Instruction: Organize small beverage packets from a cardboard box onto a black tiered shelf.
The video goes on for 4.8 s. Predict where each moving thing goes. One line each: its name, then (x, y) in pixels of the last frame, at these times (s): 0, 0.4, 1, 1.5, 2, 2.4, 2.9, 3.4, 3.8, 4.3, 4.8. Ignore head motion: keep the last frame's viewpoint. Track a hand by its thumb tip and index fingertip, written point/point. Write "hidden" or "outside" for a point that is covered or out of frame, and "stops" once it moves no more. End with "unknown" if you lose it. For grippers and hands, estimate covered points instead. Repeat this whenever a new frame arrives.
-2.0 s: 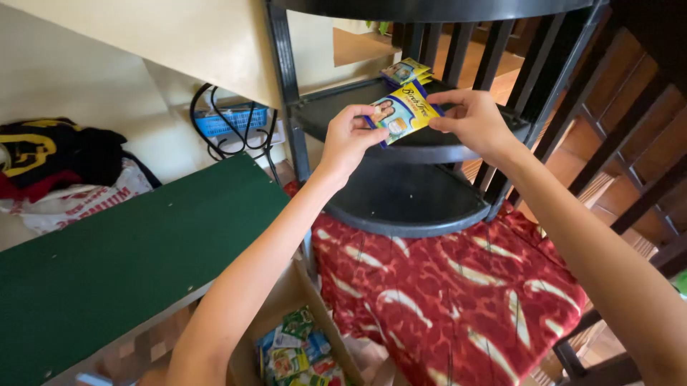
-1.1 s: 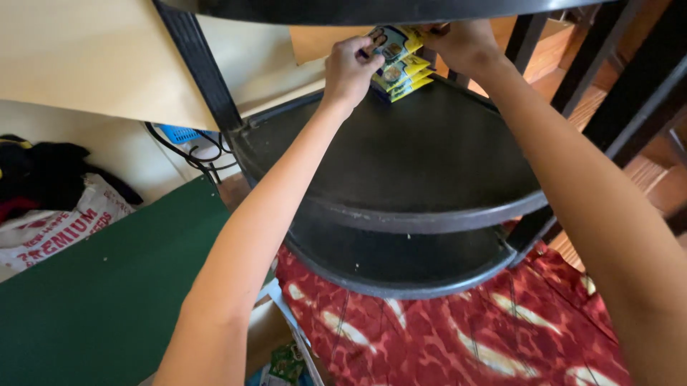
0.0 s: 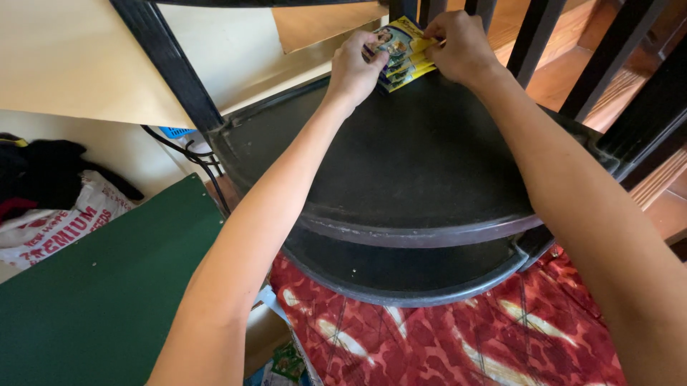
left hand: (387, 52)/(376, 38) (388, 54)/(377, 39) (400, 93)/(402, 87) (343, 283)/(344, 282) outside outside (292, 379)/(285, 371) (287, 384)/(291, 385) outside/(311, 380) outside outside
right hand: (428, 49)/(426, 32) (428, 49)/(424, 26) (408, 105)/(409, 95) (353, 299)/(356, 294) outside outside outside outside outside (412, 348)/(410, 342) outside

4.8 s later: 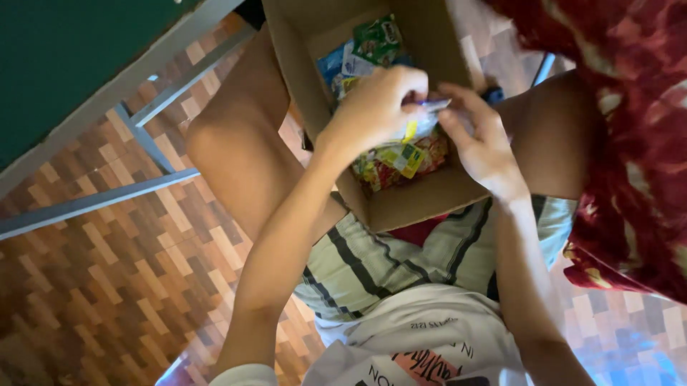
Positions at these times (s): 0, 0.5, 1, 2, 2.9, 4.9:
yellow and blue Birch Tree milk packet: (419, 118) (461, 86) (447, 104) (444, 131) (449, 125) hidden
left hand: (424, 110)/(415, 102) (457, 107)/(438, 74) (449, 101)/(443, 55) (443, 110)/(432, 92) (445, 105)/(439, 90) (50, 84)/(61, 73)
right hand: (442, 115)/(442, 88) (458, 99)/(462, 84) (451, 112)/(458, 75) (441, 125)/(439, 106) (456, 108)/(446, 97) unknown

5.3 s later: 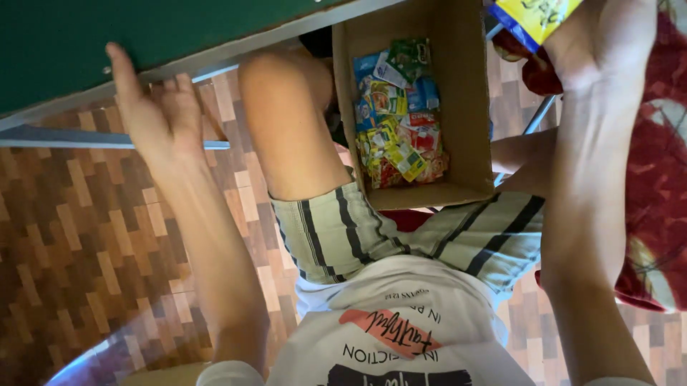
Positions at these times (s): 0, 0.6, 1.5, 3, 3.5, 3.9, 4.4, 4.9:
yellow and blue Birch Tree milk packet: hidden (453, 125) (450, 118) (461, 122) (482, 120) (523, 109) outside hidden
left hand: (115, 59)/(125, 49) (461, 119)/(454, 92) (475, 95)/(463, 88) (476, 107)/(466, 99) (470, 107)/(467, 87) (505, 121)/(544, 41) outside unknown

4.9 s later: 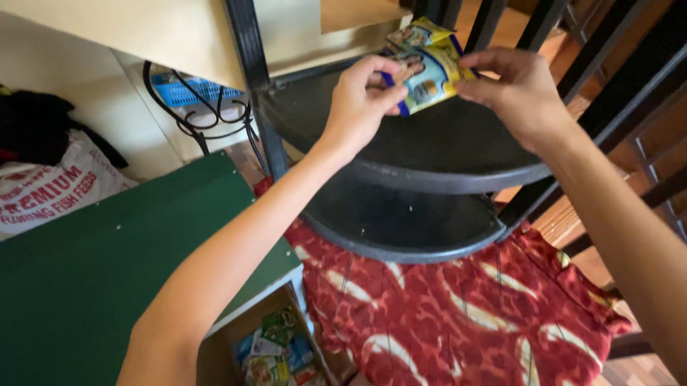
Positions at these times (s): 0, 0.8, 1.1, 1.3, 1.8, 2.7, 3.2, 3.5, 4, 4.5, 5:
yellow and blue Birch Tree milk packet: (427, 77) (418, 30) (418, 36) (419, 36) (419, 35) (415, 48) (417, 35) (425, 26) (428, 38) (428, 38) hidden
left hand: (405, 89)/(400, 75) (406, 40)/(398, 36) (407, 45)/(396, 32) (413, 42)/(402, 24) (413, 44)/(402, 27) (410, 65)/(396, 33) (409, 60)/(395, 19) (419, 45)/(410, 16) (436, 46)/(434, 43) (426, 217)/(422, 217) (328, 342)/(327, 338)
right hand: (461, 87)/(461, 66) (432, 41)/(437, 21) (433, 44)/(434, 22) (434, 35)/(436, 6) (438, 44)/(429, 25) (436, 52)/(428, 32) (433, 66)/(440, 17) (441, 61)/(448, 22) (448, 67)/(454, 59) (424, 243)/(430, 231) (327, 364)/(329, 357)

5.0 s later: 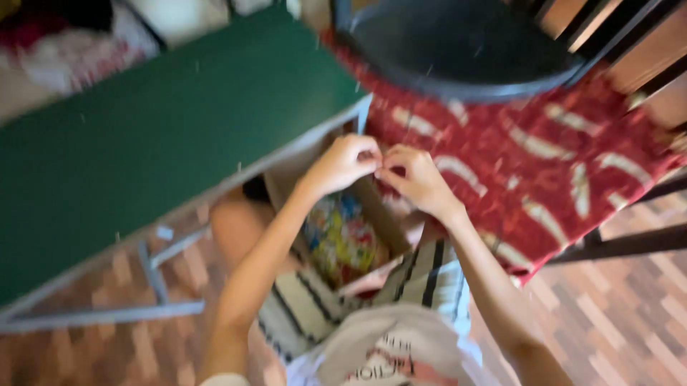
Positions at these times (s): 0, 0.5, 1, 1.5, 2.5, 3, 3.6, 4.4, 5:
green Milo packet: hidden hidden hidden hidden hidden hidden hidden (336, 249) (346, 207)
left hand: (379, 165)/(377, 163) (346, 235)/(346, 229) (326, 261)/(324, 251) (310, 264)/(310, 262) (301, 211)/(287, 209) (310, 225)/(298, 215) (322, 227)/(311, 216) (334, 251)/(324, 242) (349, 209)/(343, 203)
right hand: (380, 175)/(381, 171) (344, 239)/(349, 231) (347, 278)/(342, 267) (333, 241)/(332, 232) (335, 265)/(338, 266) (335, 259)/(339, 257) (334, 263)/(335, 258) (354, 259)/(358, 259) (350, 201)/(349, 203)

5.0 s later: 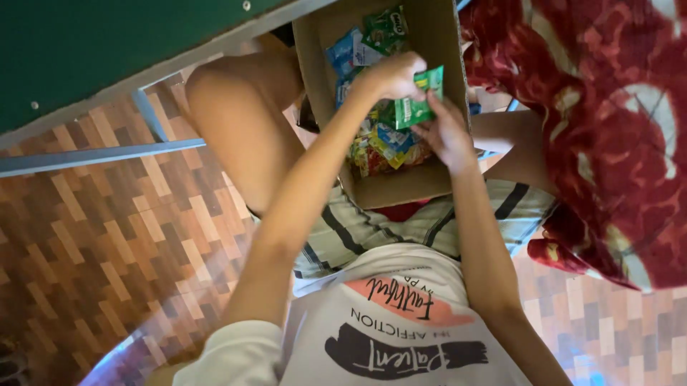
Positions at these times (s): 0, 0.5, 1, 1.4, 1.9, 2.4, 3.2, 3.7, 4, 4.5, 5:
green Milo packet: (419, 98) (417, 109) (454, 49) (480, 39) (464, 91) (427, 84) (426, 91) (436, 73) (438, 73) (449, 72) (454, 88)
left hand: (419, 101)/(414, 88) (425, 88)/(402, 88) (476, 91)/(468, 84) (518, 93)/(543, 25) (472, 54)/(470, 48) (437, 60)/(422, 58) (432, 59)/(412, 64) (429, 47)/(418, 57) (432, 41)/(419, 51) (443, 51)/(435, 54) (438, 70)/(431, 31)
right hand: (430, 95)/(424, 94) (436, 95)/(429, 93) (482, 66)/(446, 47) (546, 74)/(504, 22) (516, 54)/(473, 62) (427, 116)/(428, 113) (442, 100)/(446, 102) (439, 93)/(444, 86) (446, 88)/(450, 82) (461, 80)/(466, 70) (461, 93)/(470, 79)

